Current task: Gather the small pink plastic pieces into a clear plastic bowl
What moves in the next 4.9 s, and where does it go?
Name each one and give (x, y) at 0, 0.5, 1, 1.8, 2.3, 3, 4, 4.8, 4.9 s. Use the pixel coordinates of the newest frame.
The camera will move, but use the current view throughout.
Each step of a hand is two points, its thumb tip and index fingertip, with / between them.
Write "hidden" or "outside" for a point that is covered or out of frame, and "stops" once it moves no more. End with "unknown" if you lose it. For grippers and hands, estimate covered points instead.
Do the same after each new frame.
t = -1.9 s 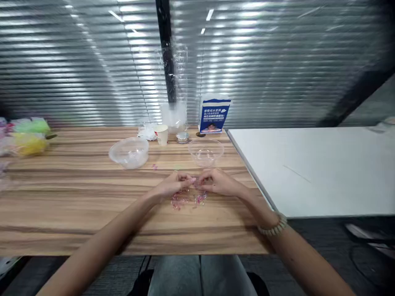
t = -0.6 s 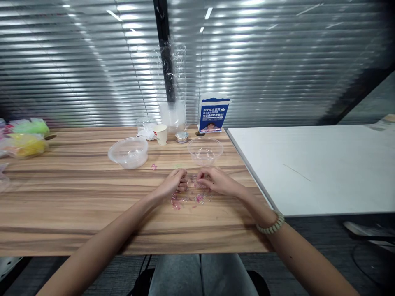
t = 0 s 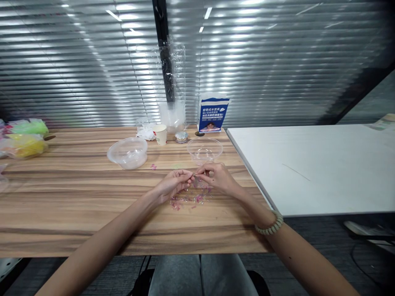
right hand: (198, 175)/(196, 176) (197, 175)/(196, 176) (195, 178)/(191, 178) (198, 205)/(196, 205) (195, 204)/(193, 205) (196, 185)/(193, 188) (199, 195)/(197, 198) (199, 192)/(196, 196) (199, 188)/(196, 191)

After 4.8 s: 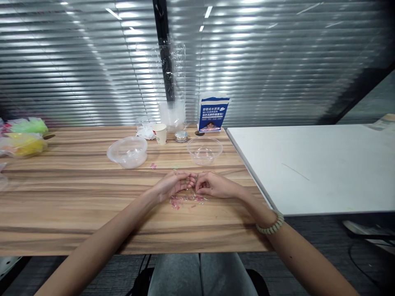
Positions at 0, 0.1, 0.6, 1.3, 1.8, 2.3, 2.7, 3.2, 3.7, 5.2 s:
right hand: (199, 191)/(196, 195) (199, 187)/(196, 190) (195, 176)/(191, 178) (205, 203)/(205, 201) (206, 201)/(202, 202) (204, 204)/(200, 205) (203, 203)/(200, 205) (202, 202)/(199, 205) (196, 182)/(192, 184) (195, 182)/(191, 184)

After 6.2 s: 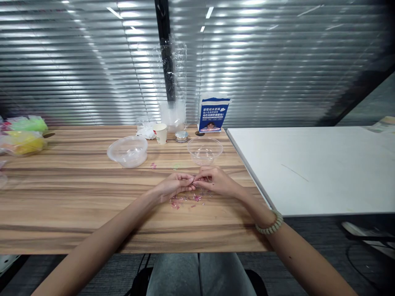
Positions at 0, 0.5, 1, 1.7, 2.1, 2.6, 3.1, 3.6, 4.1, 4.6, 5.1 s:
handful of small pink plastic pieces: (193, 181) (192, 181) (192, 181) (193, 180) (193, 181) (193, 180) (192, 180) (192, 175) (190, 174) stops
left hand: (197, 181)/(197, 184) (197, 182)/(198, 184) (197, 181)/(198, 184) (197, 182)/(197, 184) (196, 182)/(197, 184) (197, 182)/(197, 184) (196, 182)/(197, 181) (193, 177)/(195, 175) (191, 176)/(193, 174) (188, 176)/(191, 173) (183, 176)/(187, 172)
right hand: (195, 182)/(191, 185) (195, 182)/(191, 185) (195, 182)/(191, 185) (195, 182)/(191, 186) (195, 182)/(191, 186) (195, 182)/(191, 186) (195, 181)/(190, 183) (197, 177)/(193, 176) stops

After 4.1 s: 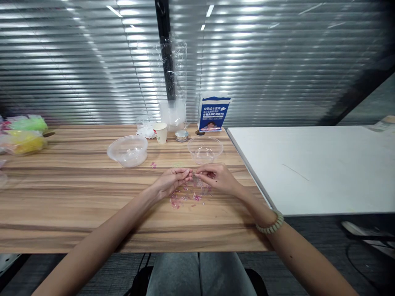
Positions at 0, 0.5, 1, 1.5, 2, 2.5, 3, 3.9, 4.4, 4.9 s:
handful of small pink plastic pieces: (190, 173) (188, 174) (188, 174) (188, 175) (187, 173) (185, 169) (185, 169) (183, 169) (172, 163) (175, 169)
left hand: (191, 175)/(193, 173) (188, 176)/(191, 173) (183, 175)/(188, 171) (185, 176)/(188, 171) (187, 179)/(191, 169) (184, 169)/(187, 167) (184, 174)/(186, 167) (183, 169)/(185, 167) (173, 158)/(164, 169) (175, 161)/(188, 164)
right hand: (197, 176)/(193, 176) (197, 176)/(192, 176) (197, 176)/(192, 176) (197, 176)/(193, 178) (197, 176)/(193, 177) (198, 175)/(194, 177) (197, 176)/(195, 178) (198, 175)/(195, 177) (198, 175)/(196, 177) (210, 158)/(210, 147)

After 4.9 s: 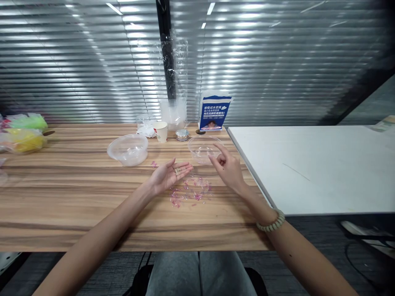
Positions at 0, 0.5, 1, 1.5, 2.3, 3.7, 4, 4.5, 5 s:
clear plastic bowl: (206, 149) (207, 149) (179, 160) (201, 150) (208, 147) (209, 147) (210, 147) (221, 143) (221, 143)
clear plastic bowl: hidden hidden hidden hidden hidden (120, 146) (118, 140) (186, 153) (195, 158)
stack of clear plastic bowls: (128, 150) (128, 150) (128, 150) (128, 150) (127, 152) (120, 151) stops
handful of small pink plastic pieces: (175, 169) (177, 160) (179, 155) hidden hidden hidden hidden hidden hidden
left hand: (176, 160)/(188, 163) (173, 161)/(178, 156) (178, 155)/(180, 152) (132, 136)/(132, 135) (145, 148)/(138, 159) (120, 140)/(119, 141) (115, 134)/(115, 135) (179, 165)/(184, 165) (203, 163)/(213, 161)
right hand: (210, 157)/(211, 146) (210, 159)/(209, 157) (194, 179)/(190, 177) (206, 162)/(204, 158) (213, 158)/(210, 151) (211, 160)/(208, 152) (210, 161)/(205, 152) (198, 170)/(198, 158) (207, 179)/(208, 175)

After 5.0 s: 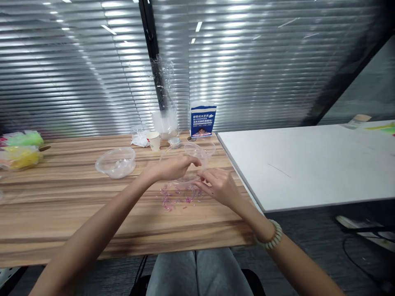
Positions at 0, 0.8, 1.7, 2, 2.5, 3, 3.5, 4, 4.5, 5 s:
clear plastic bowl: (184, 163) (221, 172) (196, 147) (189, 156) (201, 148) (198, 149) (198, 150) (198, 152) (198, 152) (191, 155)
left hand: (192, 167)/(202, 165) (194, 181)/(199, 185) (189, 170)/(195, 171) (188, 165)/(192, 164) (197, 191)/(199, 194) (198, 191)/(201, 193) (202, 192)/(208, 195) (203, 194)/(206, 198) (203, 193)/(206, 197) (187, 165)/(190, 166)
right hand: (195, 182)/(197, 178) (238, 188)/(234, 181) (200, 165)/(203, 161) (198, 174)/(199, 170) (206, 166)/(208, 163) (204, 168)/(206, 165) (204, 168)/(205, 165) (204, 168)/(205, 166) (203, 169)/(204, 166) (199, 175)/(199, 172)

